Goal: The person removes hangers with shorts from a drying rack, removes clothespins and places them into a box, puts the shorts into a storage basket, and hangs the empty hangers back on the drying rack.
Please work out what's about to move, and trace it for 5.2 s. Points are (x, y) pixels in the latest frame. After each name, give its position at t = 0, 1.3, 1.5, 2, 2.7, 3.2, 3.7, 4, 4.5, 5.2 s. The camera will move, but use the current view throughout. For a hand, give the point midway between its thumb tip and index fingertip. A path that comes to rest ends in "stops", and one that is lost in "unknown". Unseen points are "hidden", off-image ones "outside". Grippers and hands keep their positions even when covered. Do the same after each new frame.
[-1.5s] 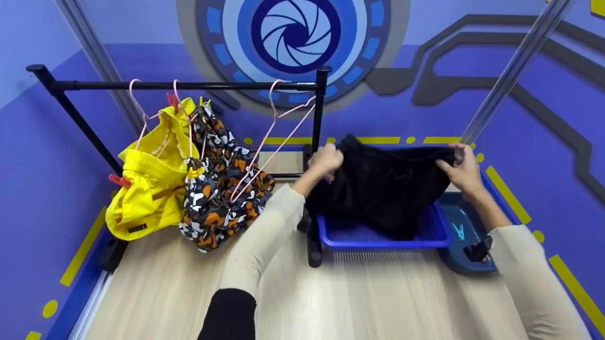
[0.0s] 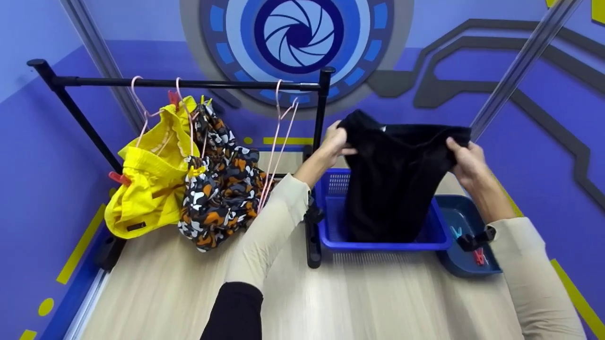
black shorts: (395, 175) (377, 203) (375, 201) (377, 192) (382, 206) (380, 218) stops
orange camouflage shorts: (219, 187) (219, 187) (219, 187) (219, 187) (219, 187) (219, 187) (231, 187) (232, 187) (232, 187) (227, 188)
pink wire hanger: (190, 127) (190, 127) (190, 127) (190, 127) (190, 127) (188, 121) (222, 127) (225, 128) (225, 128) (220, 129)
left hand: (355, 130) (359, 212) (358, 218) (357, 217) (335, 213) (199, 125) (222, 126) (214, 104) (179, 87) (178, 90)

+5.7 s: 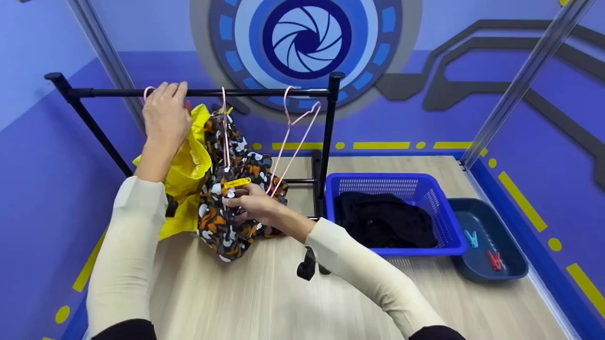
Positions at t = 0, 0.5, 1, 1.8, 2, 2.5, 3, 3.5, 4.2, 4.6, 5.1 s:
orange camouflage shorts: (236, 194) (238, 192) (246, 195) (294, 197) (311, 197) (347, 187) (376, 173) (410, 167) (424, 164) (426, 173) (421, 182)
pink wire hanger: (227, 137) (244, 134) (252, 133) (264, 134) (282, 139) (344, 127) (409, 99) (456, 76) (483, 72) (477, 88) (461, 106)
yellow clothespin: (237, 182) (255, 181) (284, 182) (353, 155) (379, 149) (429, 130) (478, 99) (525, 79) (550, 78) (548, 89) (529, 110)
yellow clothespin: (228, 111) (245, 109) (244, 112) (231, 133) (238, 148) (277, 145) (334, 127) (377, 109) (397, 101) (393, 113) (383, 124)
left hand: (189, 97) (188, 99) (188, 100) (187, 101) (205, 123) (276, 171) (331, 158) (373, 140) (391, 131) (390, 139) (376, 147)
right hand: (228, 199) (235, 197) (251, 196) (331, 176) (360, 169) (411, 146) (458, 107) (498, 81) (529, 74) (532, 85) (513, 112)

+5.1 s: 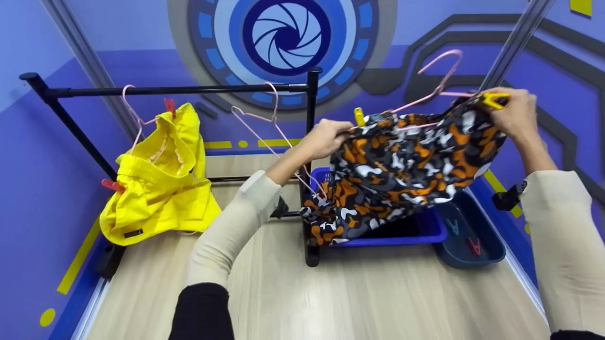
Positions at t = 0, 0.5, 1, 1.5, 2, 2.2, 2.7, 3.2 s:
orange camouflage shorts: (399, 172) (384, 187) (373, 194) (371, 206) (368, 210) stops
pink wire hanger: (435, 98) (386, 130) (361, 143) (361, 167) (358, 176) stops
yellow clothespin: (494, 100) (437, 130) (411, 147) (407, 173) (402, 178) (401, 174) (399, 174) (402, 171)
yellow clothespin: (359, 117) (318, 139) (300, 151) (305, 166) (304, 180) stops
left hand: (355, 140) (311, 158) (292, 168) (301, 183) (301, 196) (301, 198) stops
right hand: (483, 103) (429, 143) (410, 162) (403, 187) (396, 189) (396, 180) (400, 173) (404, 167)

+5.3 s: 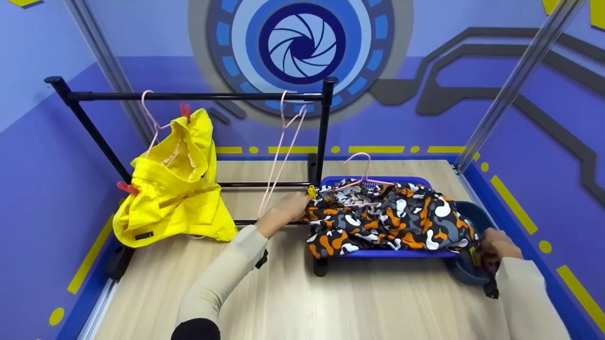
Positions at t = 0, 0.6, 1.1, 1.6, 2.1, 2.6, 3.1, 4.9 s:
pink wire hanger: (364, 185) (364, 185) (381, 188) (380, 187) (378, 188) (376, 190) stops
yellow clothespin: (311, 193) (311, 193) (323, 187) (322, 193) (321, 196) (324, 195) (329, 194) hidden
right hand: (483, 253) (434, 231) (341, 196) (322, 200) (322, 200) (324, 201) (330, 198) (470, 236)

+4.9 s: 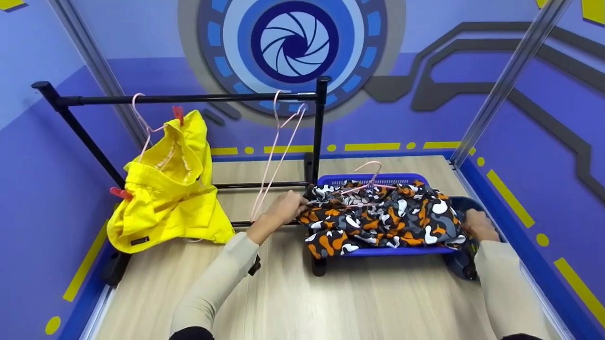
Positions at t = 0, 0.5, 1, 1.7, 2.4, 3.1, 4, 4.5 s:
orange camouflage shorts: (380, 219) (378, 219) (380, 219) (376, 218) (373, 212) (374, 205) (376, 209) (376, 212)
pink wire hanger: (369, 188) (369, 188) (369, 188) (374, 187) (363, 173) (368, 158) (376, 158) (379, 153)
left hand: (311, 211) (311, 212) (308, 211) (319, 203) (308, 192) (306, 186) (315, 189) (319, 187)

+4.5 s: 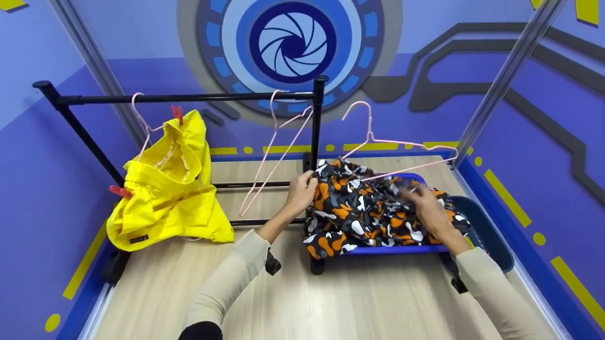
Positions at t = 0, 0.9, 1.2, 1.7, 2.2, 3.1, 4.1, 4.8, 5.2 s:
pink wire hanger: (376, 151) (385, 165) (388, 169) (402, 170) (431, 171) (429, 187) (412, 182) (361, 181) (324, 167)
left hand: (317, 186) (319, 187) (322, 188) (321, 188) (320, 173) (337, 230) (213, 98) (207, 98) (207, 101)

